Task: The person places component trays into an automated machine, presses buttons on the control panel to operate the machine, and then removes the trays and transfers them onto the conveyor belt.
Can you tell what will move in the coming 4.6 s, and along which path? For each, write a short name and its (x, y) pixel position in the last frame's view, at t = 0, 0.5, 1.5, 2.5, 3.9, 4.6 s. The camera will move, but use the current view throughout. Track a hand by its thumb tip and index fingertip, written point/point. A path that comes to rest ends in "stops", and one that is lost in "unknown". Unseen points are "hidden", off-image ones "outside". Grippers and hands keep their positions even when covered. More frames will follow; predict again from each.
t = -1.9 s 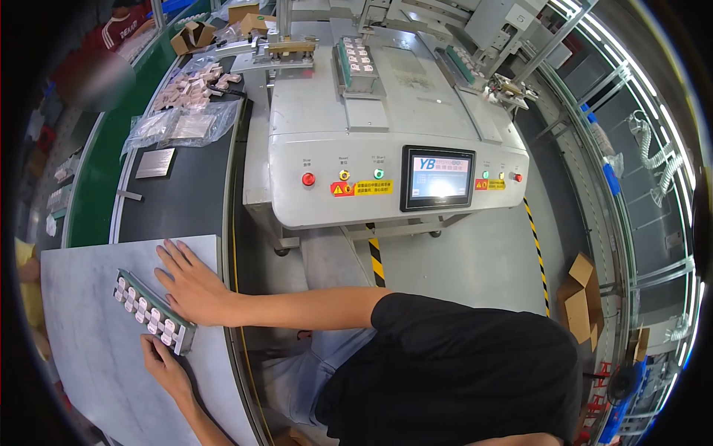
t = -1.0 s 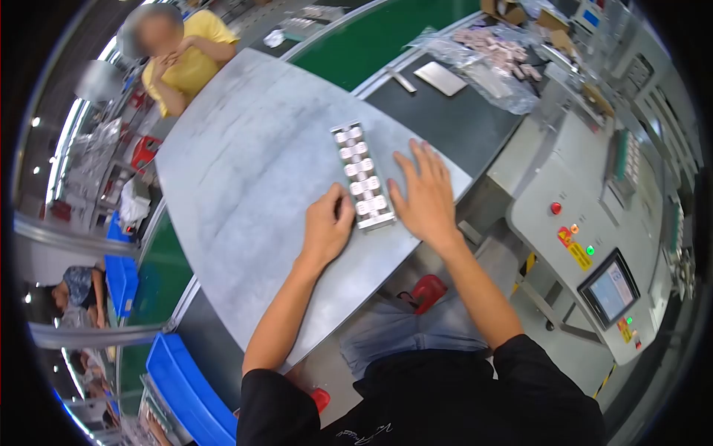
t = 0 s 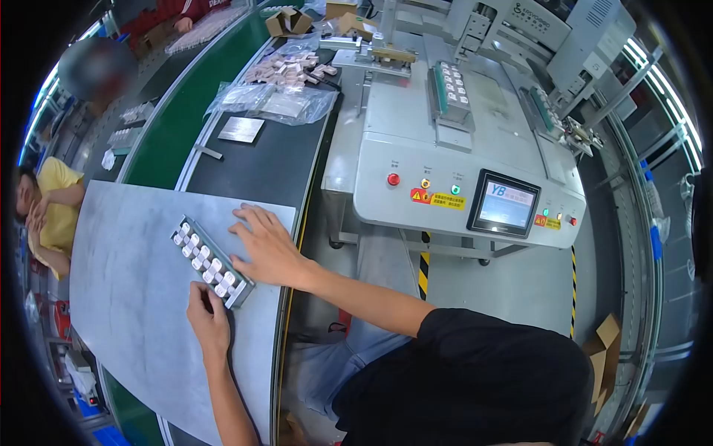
green metal tray of pink components: (450, 90) (450, 90) (454, 95) (269, 245) (128, 417) (122, 416)
green metal tray of pink components: (211, 262) (211, 262) (211, 262) (211, 262) (195, 260) (241, 284)
left hand: (213, 290)/(211, 295) (202, 286)/(206, 295) (203, 286)/(206, 295) (267, 328)/(247, 279) (135, 409)/(138, 419) (118, 377)/(105, 383)
right hand: (236, 257)/(236, 231) (265, 236)/(261, 222) (449, 114)/(472, 103) (321, 267)/(313, 232) (221, 293)/(189, 257) (278, 324)/(251, 270)

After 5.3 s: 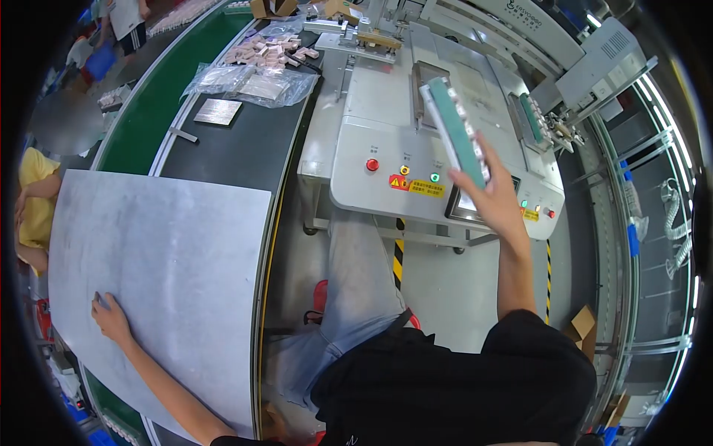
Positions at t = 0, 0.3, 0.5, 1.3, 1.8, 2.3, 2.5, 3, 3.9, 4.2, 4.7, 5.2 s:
green metal tray of pink components: (455, 132) (456, 116) (440, 107) (432, 102) (435, 88) (431, 76) stops
right hand: (454, 175)/(476, 137) (453, 142)/(492, 106) (433, 135)/(472, 98) (445, 144)/(467, 104) (443, 121)/(464, 96) (437, 181)/(440, 188) (436, 180)/(438, 188) (392, 163)/(396, 170) (207, 211)/(215, 182) stops

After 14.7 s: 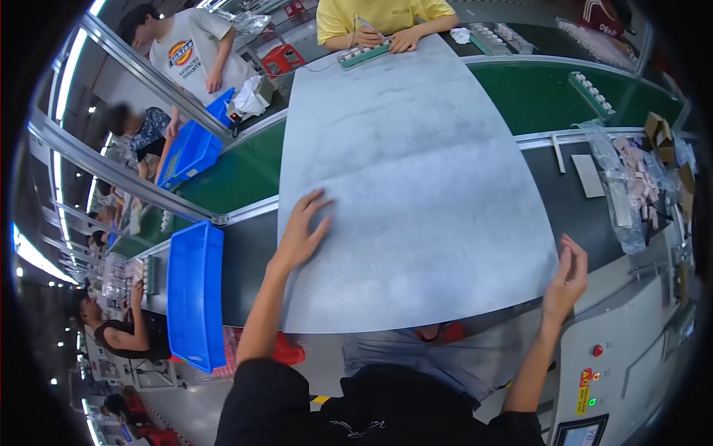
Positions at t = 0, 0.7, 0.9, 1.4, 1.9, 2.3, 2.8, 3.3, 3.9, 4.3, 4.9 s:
left hand: (331, 213)/(332, 195) (267, 313)/(274, 292) (268, 310)/(273, 290) (267, 309)/(273, 291) (267, 307)/(274, 289) (269, 307)/(275, 291) (270, 307)/(277, 292) (271, 309)/(275, 293) (269, 309)/(273, 291) (268, 308)/(273, 292) (244, 234)/(264, 232)
right hand: (568, 250)/(563, 242) (568, 266)/(563, 246) (561, 262)/(560, 247) (568, 263)/(566, 245) (568, 263)/(565, 248) (569, 265)/(561, 251) (574, 263)/(558, 253) (575, 262)/(559, 253) (573, 262)/(561, 255) (574, 264)/(561, 256) (577, 311)/(573, 302)

